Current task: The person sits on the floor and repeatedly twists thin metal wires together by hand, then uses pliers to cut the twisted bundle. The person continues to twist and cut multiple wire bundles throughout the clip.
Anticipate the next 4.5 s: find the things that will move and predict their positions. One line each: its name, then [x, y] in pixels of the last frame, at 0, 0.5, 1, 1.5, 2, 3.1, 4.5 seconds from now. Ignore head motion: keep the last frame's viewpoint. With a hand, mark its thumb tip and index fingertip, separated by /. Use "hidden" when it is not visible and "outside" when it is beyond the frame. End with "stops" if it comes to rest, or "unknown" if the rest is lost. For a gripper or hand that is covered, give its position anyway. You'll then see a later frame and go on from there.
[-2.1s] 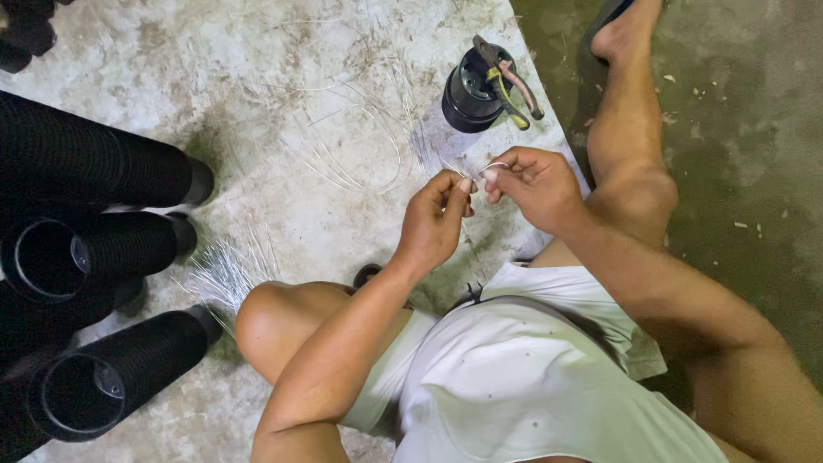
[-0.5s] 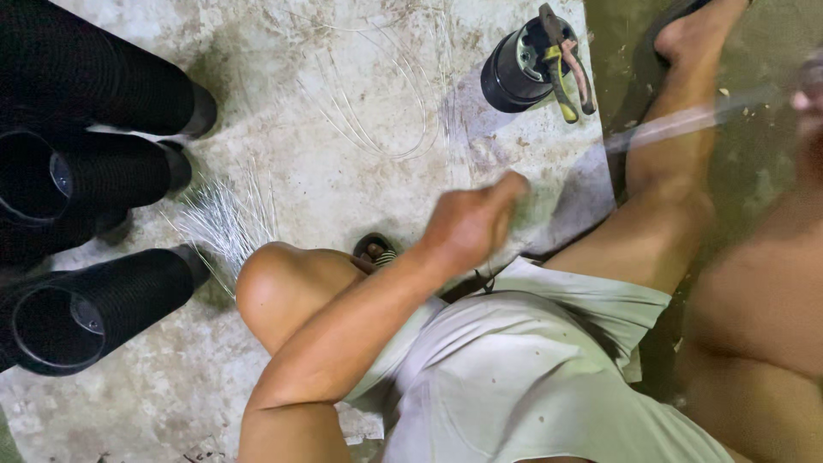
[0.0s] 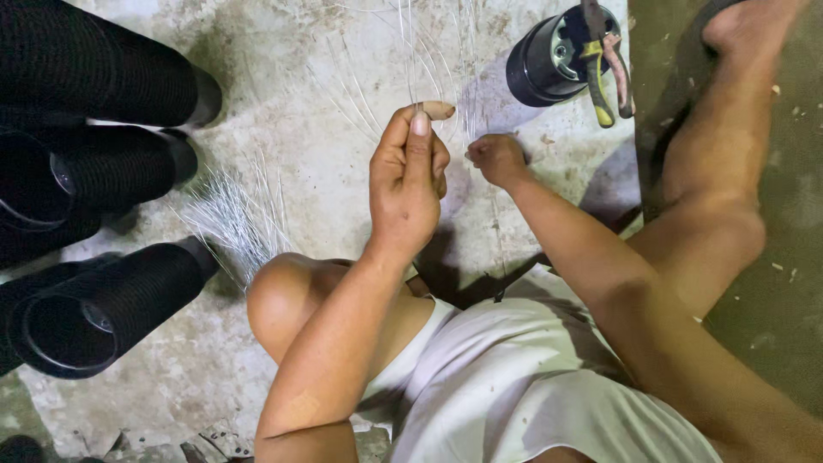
looped thin wire bundle: [409, 58] [390, 18] [418, 12] [492, 35] [529, 7] [506, 99] [522, 126]
single straight thin wire: [468, 87] [462, 67] [509, 178] hidden hidden hidden outside
left hand: [418, 117]/[448, 114] [408, 103]/[426, 80] [424, 112]/[443, 85] [469, 149]/[492, 126] [474, 168]/[498, 148] [490, 163]/[516, 148] [506, 161]/[534, 147]
right hand: [471, 152]/[470, 154] [463, 157]/[468, 150] [493, 219]/[490, 216] [534, 245]/[530, 240] [561, 251]/[552, 245] [538, 230]/[526, 228] [496, 226]/[495, 231]

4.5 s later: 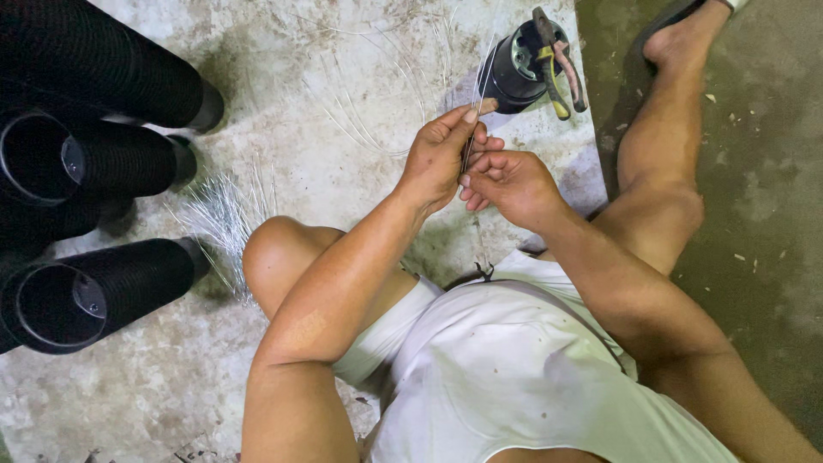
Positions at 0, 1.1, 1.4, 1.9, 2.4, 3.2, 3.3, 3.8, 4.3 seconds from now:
looped thin wire bundle: [481, 87] [547, 56] [563, 86] [518, 134] [495, 145] [497, 150] [498, 150] [502, 155] [508, 153]
left hand: [470, 115]/[492, 106] [483, 145]/[497, 157] [491, 160]/[505, 173] [518, 159]/[521, 144] [506, 145]/[513, 136] [522, 149]/[522, 128] [511, 155]/[525, 128] [525, 152]/[526, 134] [523, 154]/[525, 145]
right hand: [466, 180]/[467, 186] [612, 59]/[593, 46] [639, 22]/[617, 20] [556, 100]/[548, 105] [532, 126]/[527, 126] [539, 132]/[532, 136] [540, 132]/[533, 139] [553, 134]/[540, 139] [575, 138]/[554, 140]

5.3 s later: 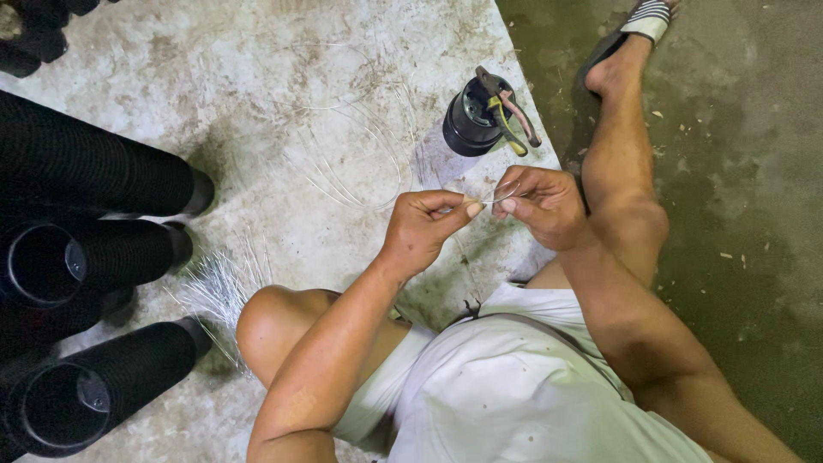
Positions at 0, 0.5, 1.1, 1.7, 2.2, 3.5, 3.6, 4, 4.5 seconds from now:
looped thin wire bundle: [465, 206] [460, 198] [451, 207] [455, 212] [455, 210] [453, 220] [453, 222] [457, 230] [460, 227]
left hand: [475, 211]/[476, 210] [470, 200]/[473, 195] [472, 205]/[470, 200] [472, 216]/[477, 209] [475, 211]/[476, 199] [470, 214]/[474, 201] [470, 217]/[473, 205] [476, 234]/[479, 228] [472, 227]/[478, 216]
right hand: [507, 205]/[510, 206] [495, 192]/[497, 185] [494, 226]/[491, 217] [490, 207]/[487, 213] [495, 226]/[493, 221] [494, 223]/[501, 218] [494, 227]/[493, 216] [493, 216]/[494, 212] [498, 224]/[497, 230]

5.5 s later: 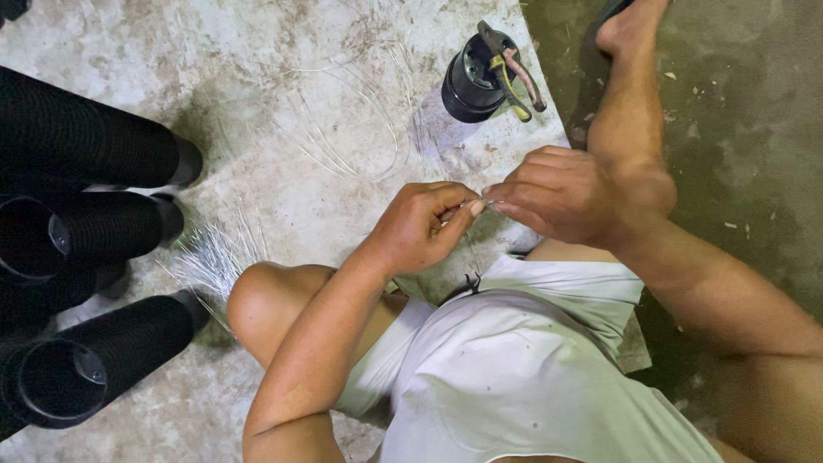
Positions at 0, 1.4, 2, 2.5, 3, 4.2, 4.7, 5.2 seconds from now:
looped thin wire bundle: [458, 208] [446, 212] [441, 208] [439, 205] [442, 211] [463, 207] [462, 209] [475, 216]
left hand: [477, 208]/[477, 209] [469, 230]/[487, 204] [463, 227]/[482, 202] [461, 224]/[479, 197] [470, 223]/[486, 205] [484, 213]/[492, 204] [484, 214]/[495, 203] [485, 228]/[494, 214]
right hand: [495, 211]/[489, 195] [503, 215]/[510, 205] [500, 200]/[502, 214] [497, 209]/[499, 193] [508, 222]/[507, 215] [508, 209]/[509, 193] [505, 211]/[511, 200] [549, 219]/[564, 227]

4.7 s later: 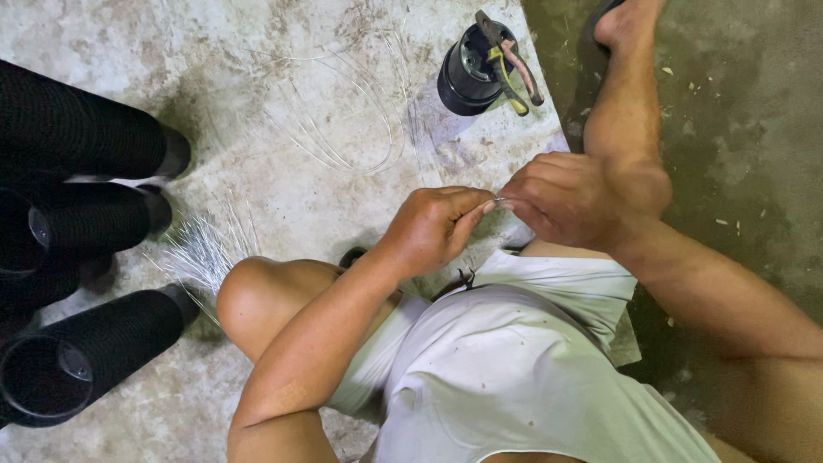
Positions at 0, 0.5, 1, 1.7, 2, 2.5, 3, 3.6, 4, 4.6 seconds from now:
looped thin wire bundle: [460, 206] [473, 213] [484, 132] [411, 83] [411, 52] [499, 19] [494, 16] [533, 35] [520, 34] [521, 44]
pliers with yellow and pink handles: [503, 54] [503, 54] [503, 54] [503, 54] [503, 54] [496, 51] [479, 143] [459, 177] [454, 180] [450, 183]
left hand: [483, 211]/[493, 200] [483, 226]/[492, 211] [463, 172]/[464, 148] [450, 153]/[447, 152] [431, 133]/[429, 136] [420, 135]/[419, 125] [413, 139]/[410, 128] [426, 155]/[423, 142] [424, 153]/[420, 143] [428, 156]/[425, 148]
right hand: [503, 208]/[510, 198] [546, 217]/[562, 224] [576, 169]/[568, 186] [494, 168]/[457, 170] [493, 114]/[507, 81] [511, 93]/[525, 61] [502, 183]/[492, 172] [493, 209]/[481, 196] [491, 211]/[478, 197] [492, 207]/[493, 200]

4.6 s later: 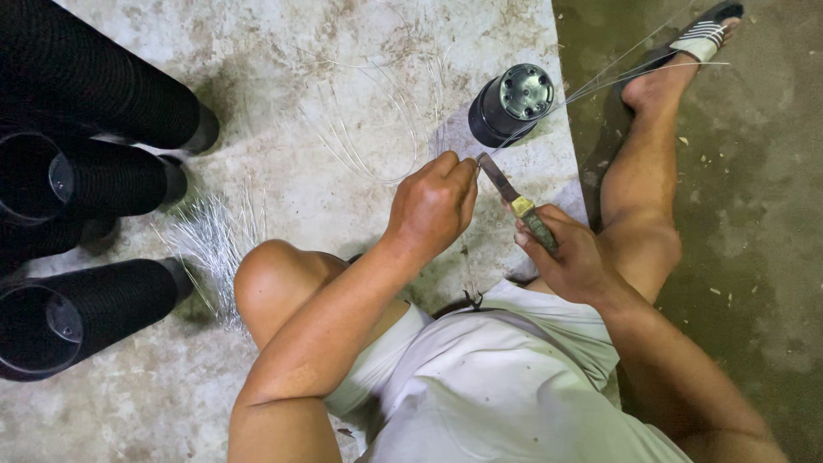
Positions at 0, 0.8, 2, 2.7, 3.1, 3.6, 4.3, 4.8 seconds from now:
looped thin wire bundle: [579, 94] [579, 84] [571, 86] [577, 81] [576, 74] [560, 80] [566, 88] [564, 80]
left hand: [474, 177]/[473, 170] [477, 173]/[475, 176] [479, 176]/[488, 190] [484, 186]/[476, 166] [462, 190]/[471, 157] [463, 187]/[473, 158] [476, 174]/[480, 168] [480, 171]/[485, 170]
right hand: [520, 236]/[521, 230] [518, 243]/[503, 225] [517, 239]/[507, 221] [520, 233]/[514, 224] [517, 239]/[513, 234] [518, 240]/[508, 225] [518, 237]/[516, 228] [518, 242]/[510, 230]

